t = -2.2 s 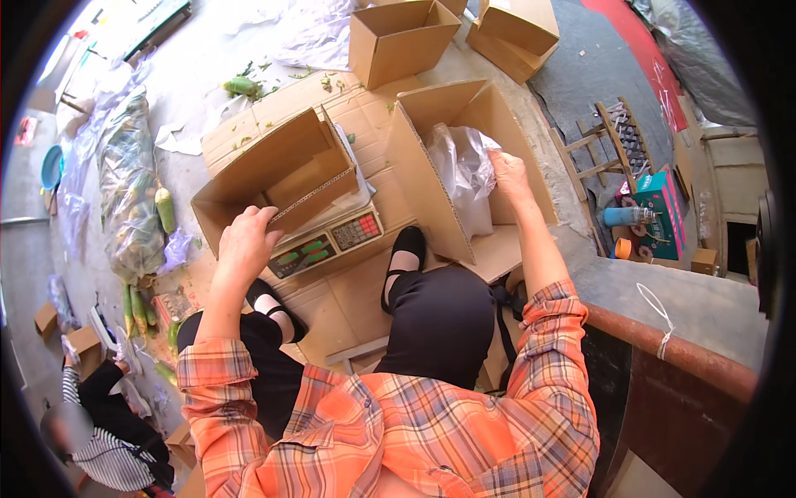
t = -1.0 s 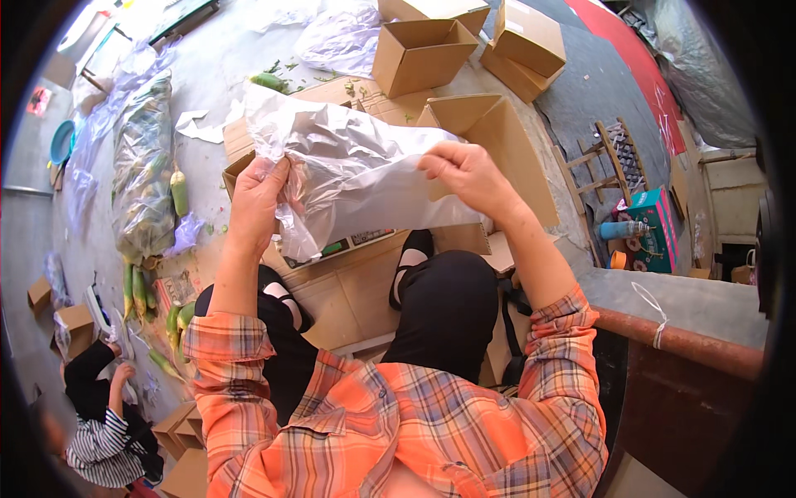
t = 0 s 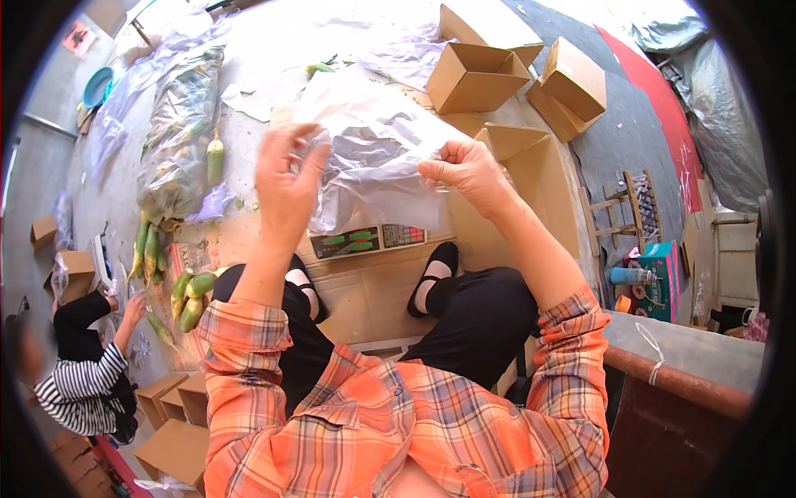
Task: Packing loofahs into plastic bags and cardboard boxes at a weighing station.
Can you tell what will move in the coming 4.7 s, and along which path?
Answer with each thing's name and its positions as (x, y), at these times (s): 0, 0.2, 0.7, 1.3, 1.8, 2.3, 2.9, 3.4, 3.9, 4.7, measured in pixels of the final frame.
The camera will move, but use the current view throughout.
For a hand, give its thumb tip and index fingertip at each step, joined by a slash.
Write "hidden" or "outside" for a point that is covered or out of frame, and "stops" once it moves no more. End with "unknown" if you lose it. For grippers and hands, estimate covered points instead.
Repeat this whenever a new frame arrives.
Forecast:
open cardboard box: (352, 199) (352, 199) (352, 199) (352, 199) (352, 199) (352, 199) (352, 199) (352, 199) (352, 199) (342, 168)
translucent plastic bag: (371, 156) (363, 151) (363, 152) (378, 168) (384, 131) (358, 177) (397, 126) (363, 169) (343, 169) (355, 169)
left hand: (323, 146)/(302, 126) (379, 178)/(378, 178) (343, 151)/(352, 158) (345, 159)/(344, 154) (251, 170)/(238, 150) (306, 137)/(299, 113) (242, 195)/(252, 182) (243, 305)/(208, 261) (279, 285)/(256, 216) (273, 184)/(264, 152)
right hand: (421, 168)/(426, 171) (382, 188)/(400, 187) (397, 165)/(409, 170) (434, 138)/(438, 148) (554, 95)/(538, 112) (423, 163)/(431, 155) (549, 132)/(539, 114) (509, 76)/(496, 60) (442, 77)/(431, 54) (356, 198)/(353, 172)

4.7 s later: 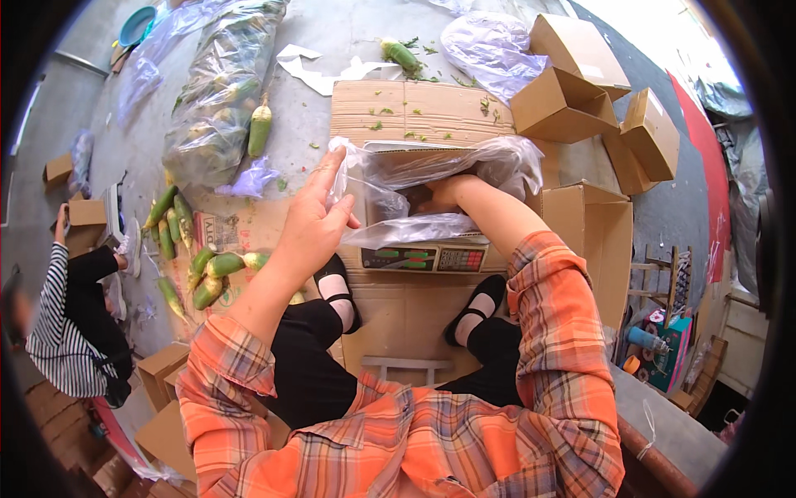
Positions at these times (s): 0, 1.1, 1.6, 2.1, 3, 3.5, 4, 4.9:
open cardboard box: (429, 193) (441, 193) (444, 186) (442, 175) (447, 190) (464, 182) (475, 187) (495, 197)
translucent plastic bag: (435, 189) (451, 202) (456, 198) (447, 194) (428, 215) (446, 201) (456, 198) (482, 202)
left hand: (349, 201)/(340, 153) (344, 201)/(343, 192) (380, 229)/(381, 207) (380, 223)/(364, 215) (346, 210)/(344, 197) (306, 315)/(310, 315) (249, 281)/(252, 282) (204, 269)/(202, 275)
right hand: (421, 213)/(420, 180) (529, 181)/(528, 163) (526, 229)/(535, 211) (515, 255)/(518, 252) (522, 218)/(520, 194) (526, 217)/(523, 200) (533, 217)/(532, 207) (548, 224)/(549, 218)

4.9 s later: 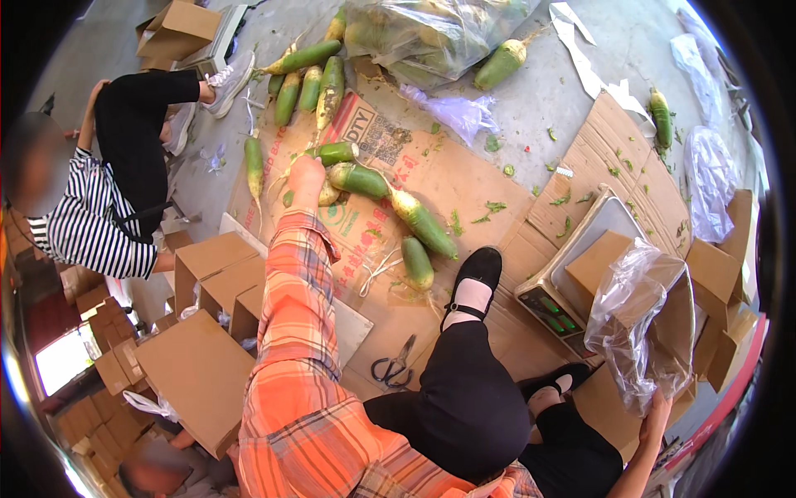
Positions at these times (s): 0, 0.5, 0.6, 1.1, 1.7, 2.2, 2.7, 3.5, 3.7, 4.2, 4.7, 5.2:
open cardboard box: (637, 311) (638, 308) (637, 308) (637, 314) (632, 311) (643, 316) (643, 290) (633, 304) (632, 313) (624, 329) (615, 331) (621, 325)
translucent plastic bag: (634, 317) (636, 317) (635, 317) (639, 324) (622, 319) (617, 318) (610, 275) (623, 307) (628, 318) (635, 353) (617, 350) (604, 321)
green radish with long root: (331, 92) (370, 139) (387, 159) (391, 162) (452, 206) hidden (671, 360) (631, 314) stops
green radish with pale tip: (310, 88) (310, 88) (310, 88) (310, 88) (310, 88) (310, 88) (310, 88) (310, 88) (310, 88) (305, 89) (325, 94) (412, 166)
left hand: (318, 160)/(310, 164) (420, 190)/(413, 193) (440, 211)/(430, 211) (445, 212)/(434, 214) (389, 203)/(392, 219) unknown
right hand: (659, 386)/(659, 375) (658, 384)/(659, 374) (658, 383)/(658, 374) (660, 387)/(660, 377) (656, 381)/(654, 373) (651, 376)/(649, 367) (650, 373)/(653, 355) (661, 371)/(663, 361) (662, 378)/(664, 369) (660, 383)/(659, 376) (656, 379)/(656, 371) (655, 374)/(655, 363)

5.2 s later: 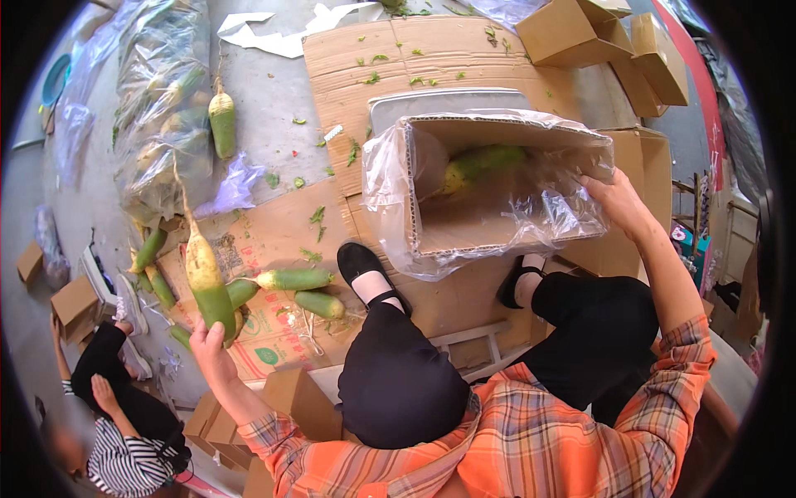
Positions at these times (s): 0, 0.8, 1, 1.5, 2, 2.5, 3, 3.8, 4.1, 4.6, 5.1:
open cardboard box: (495, 184) (492, 166) (493, 164) (507, 167) (512, 182) stops
translucent plastic bag: (488, 193) (489, 190) (483, 191) (492, 178) (489, 177) (481, 176) (594, 236) (581, 243) (527, 191) (536, 189) (598, 228)
green radish with pale tip: (208, 284) (659, 238) (574, 178) (546, 184) (531, 187) (531, 187) (531, 187) hidden hidden hidden hidden
left hand: (214, 320)/(214, 304) (537, 214)/(530, 132) (534, 184)/(506, 145) (478, 166)/(453, 127) (299, 124)/(304, 123) (361, 148)/(346, 166) (456, 173)/(478, 181) (584, 278)/(576, 249) (485, 154)/(466, 137) (467, 129)/(449, 147) (627, 248)/(619, 229)
right hand: (586, 179)/(580, 168) (574, 173)/(570, 153) (572, 172)/(568, 153) (572, 172)/(572, 147) (613, 161)/(601, 147) (589, 154)/(559, 159) (689, 167)/(672, 169) (604, 228)/(557, 219) (571, 181)/(553, 185) (629, 200)/(619, 205) (638, 213)/(590, 170)

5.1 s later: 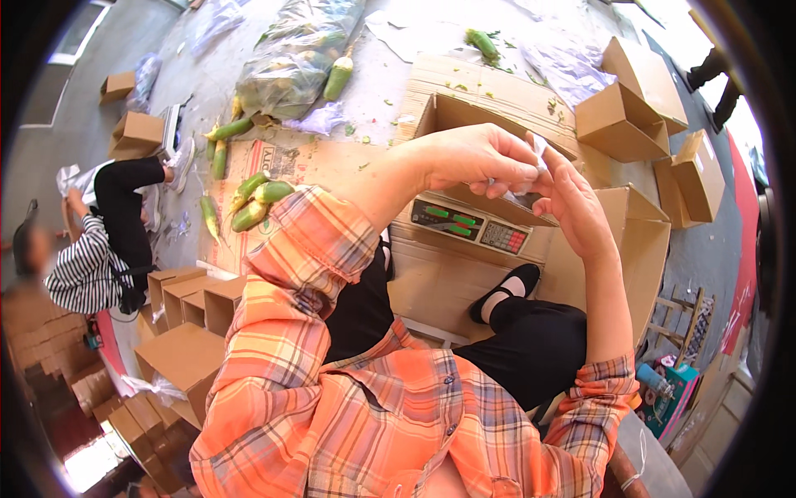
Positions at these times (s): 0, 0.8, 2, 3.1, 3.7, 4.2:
open cardboard box: (479, 149) (479, 149) (496, 160) (170, 252) (184, 312) (178, 323)
translucent plastic bag: (529, 174) (508, 170) (509, 175) hidden hidden hidden
left hand: (537, 172)/(545, 178) (483, 154)/(456, 157) (472, 198)/(470, 185) (135, 238)/(142, 240) (149, 293)/(150, 295) (138, 262)/(111, 258)
right hand: (558, 165)/(534, 143) (565, 220)/(561, 216) (580, 201)/(577, 186) (572, 202)/(569, 191) (570, 210)/(566, 199) (568, 219)/(564, 206)

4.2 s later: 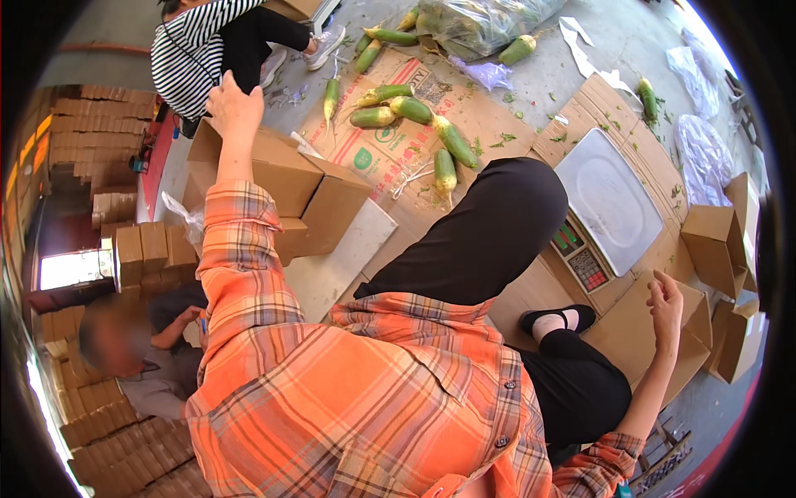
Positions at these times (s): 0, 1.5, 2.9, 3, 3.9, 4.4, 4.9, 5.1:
open cardboard box: (713, 248) (713, 248) (730, 225) (733, 214) (640, 195) (622, 188) (631, 183) (640, 191)
translucent plastic bag: hidden hidden hidden hidden hidden (648, 329) (648, 343) (651, 348)
left hand: (255, 89)/(227, 72) (561, 316)/(565, 313) (563, 298)/(581, 280) (577, 290)/(600, 262) (597, 129)/(608, 125) (592, 122)/(599, 121) (608, 105)/(603, 74) (626, 121)/(626, 94)
right hand: (653, 284)/(655, 273) (658, 279)/(656, 267) (739, 254)/(740, 260) (745, 241)/(746, 241) (697, 348)/(697, 342) (637, 343)/(644, 344) (643, 356)/(645, 363) (649, 359)/(646, 373)

